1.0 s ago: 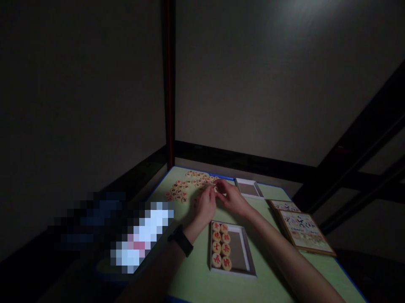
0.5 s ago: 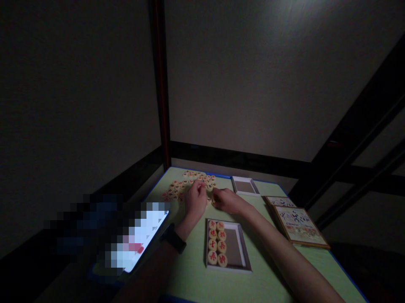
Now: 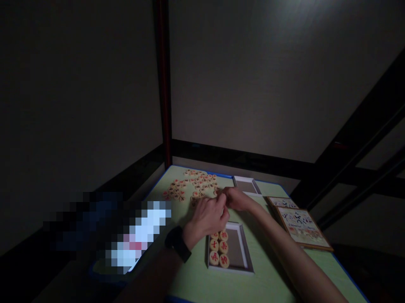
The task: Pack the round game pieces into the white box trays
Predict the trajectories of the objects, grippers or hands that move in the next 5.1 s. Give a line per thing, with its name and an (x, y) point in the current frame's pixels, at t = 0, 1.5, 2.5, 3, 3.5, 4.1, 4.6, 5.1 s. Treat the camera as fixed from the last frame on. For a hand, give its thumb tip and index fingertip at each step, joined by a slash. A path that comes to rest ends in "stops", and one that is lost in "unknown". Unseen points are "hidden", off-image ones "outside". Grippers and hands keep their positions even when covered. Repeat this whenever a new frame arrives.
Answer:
round wooden chess piece: hidden (203, 176) (233, 204) (230, 207) (229, 229) (232, 223) (229, 227) (230, 227)
left hand: (222, 208)/(222, 203) (220, 198)/(220, 200) (232, 201)/(230, 202) (233, 204)/(229, 203) (221, 203)/(219, 214) (223, 205)/(220, 218) (223, 205)/(221, 217) (221, 202)/(220, 214)
right hand: (226, 205)/(222, 205) (205, 181)/(202, 179) (232, 207)/(231, 203) (233, 210)/(231, 205) (233, 234)/(226, 230) (238, 228)/(229, 226) (237, 232)/(224, 225) (239, 231)/(228, 224)

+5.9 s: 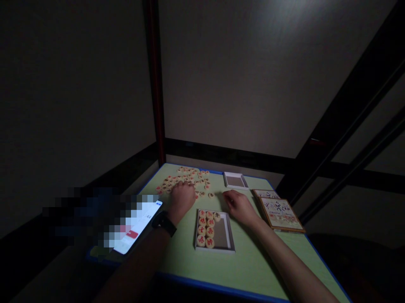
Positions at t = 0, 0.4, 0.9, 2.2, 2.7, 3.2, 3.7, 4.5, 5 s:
round wooden chess piece: hidden hidden hidden hidden hidden (209, 175) (222, 195) (225, 197) (227, 217)
round wooden chess piece: hidden hidden hidden hidden hidden (203, 177) (219, 195) (217, 196) (214, 195)
left hand: (191, 191)/(190, 191) (190, 191)/(192, 191) (204, 192)/(206, 193) (206, 195)/(208, 195) (206, 195)/(207, 195) (201, 181)/(202, 176) (221, 196)/(220, 192) (218, 197)/(218, 192) (219, 197)/(214, 193)
right hand: (227, 199)/(221, 198) (227, 198)/(221, 197) (203, 175)/(203, 175) (195, 174)/(193, 172) (193, 171)/(189, 172) (205, 179)/(201, 174) (219, 198)/(217, 193) (222, 202)/(220, 194) (229, 222)/(223, 219)

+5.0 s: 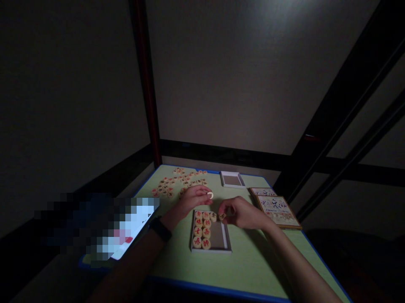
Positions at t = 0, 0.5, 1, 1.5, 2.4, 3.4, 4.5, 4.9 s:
round wooden chess piece: (209, 195) (210, 196) (210, 197) (215, 199) (220, 217) stops
left hand: (214, 196)/(210, 193) (215, 197)/(210, 194) (215, 198)/(211, 195) (216, 202)/(214, 196) (213, 217)/(214, 212) (215, 216)/(215, 213) (214, 225)/(213, 214) (212, 225)/(213, 214)
right hand: (225, 221)/(219, 219) (226, 223)/(219, 226) (222, 220)/(216, 219) (218, 210)/(216, 201) (221, 220)/(221, 216) stops

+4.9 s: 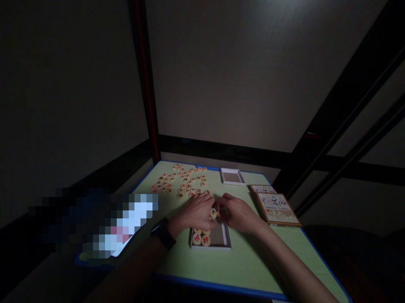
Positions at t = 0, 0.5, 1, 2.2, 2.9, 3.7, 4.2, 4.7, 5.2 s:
left hand: (212, 222)/(212, 211) (213, 222)/(214, 211) (211, 221)/(214, 211) (214, 224)/(219, 207) (152, 184)/(159, 182) (157, 185)/(159, 187) (158, 182)/(164, 181) (160, 186)/(165, 183) (170, 189)/(175, 190)
right hand: (224, 216)/(219, 212) (224, 217)/(219, 212) (216, 212)/(219, 209) (224, 188)/(227, 193) (224, 189)/(225, 194) (223, 192)/(223, 197) stops

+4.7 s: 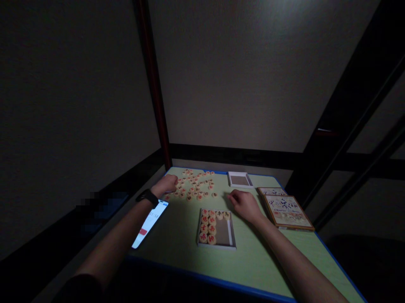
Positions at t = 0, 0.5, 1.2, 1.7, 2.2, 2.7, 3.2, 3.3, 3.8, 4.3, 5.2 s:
round wooden chess piece: hidden hidden (174, 180) (191, 178) (199, 181) (209, 185) (222, 189) (220, 189) (215, 190) stops
round wooden chess piece: hidden hidden hidden hidden hidden (225, 179) (226, 190) stops
left hand: (171, 190)/(176, 187) (180, 192)/(184, 193) (172, 182)/(175, 180) (193, 180)/(192, 180) (209, 181)/(215, 181) (225, 180)/(227, 179) (225, 193)/(228, 188) (223, 192)/(227, 188) (216, 194)/(218, 188) (219, 196)/(220, 188) (220, 193)/(219, 185)
right hand: (229, 196)/(230, 200) (229, 195)/(230, 200) (230, 197)/(230, 201) (230, 197)/(230, 201) (230, 197)/(231, 201) (234, 183)/(233, 181) (229, 191)/(227, 185) (230, 191)/(227, 185) (223, 198)/(224, 189) (221, 199)/(223, 191) (220, 196)/(222, 189)

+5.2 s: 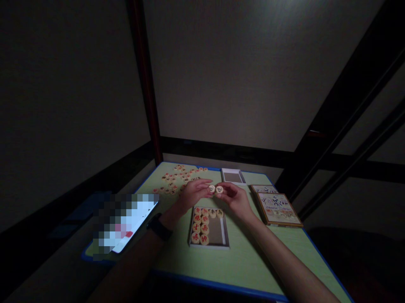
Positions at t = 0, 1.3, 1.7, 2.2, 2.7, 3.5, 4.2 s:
round wooden chess piece: (211, 189) (215, 195) (214, 190) (215, 197) (214, 205) (213, 223) (213, 224)
round wooden chess piece: (220, 189) (218, 192) (218, 190) (217, 195) (216, 201) (214, 219) (215, 220)
left hand: (214, 191)/(213, 183) (217, 191)/(219, 187) (215, 187)/(216, 192) (218, 194)/(219, 194) (214, 185)/(212, 185) (209, 184)/(208, 187) (210, 185)/(210, 187)
right hand: (215, 194)/(216, 187) (216, 194)/(214, 185) (216, 193)/(217, 182) (213, 196)/(214, 190) (213, 206)/(211, 200) (218, 224)/(210, 219) (220, 224)/(214, 222)

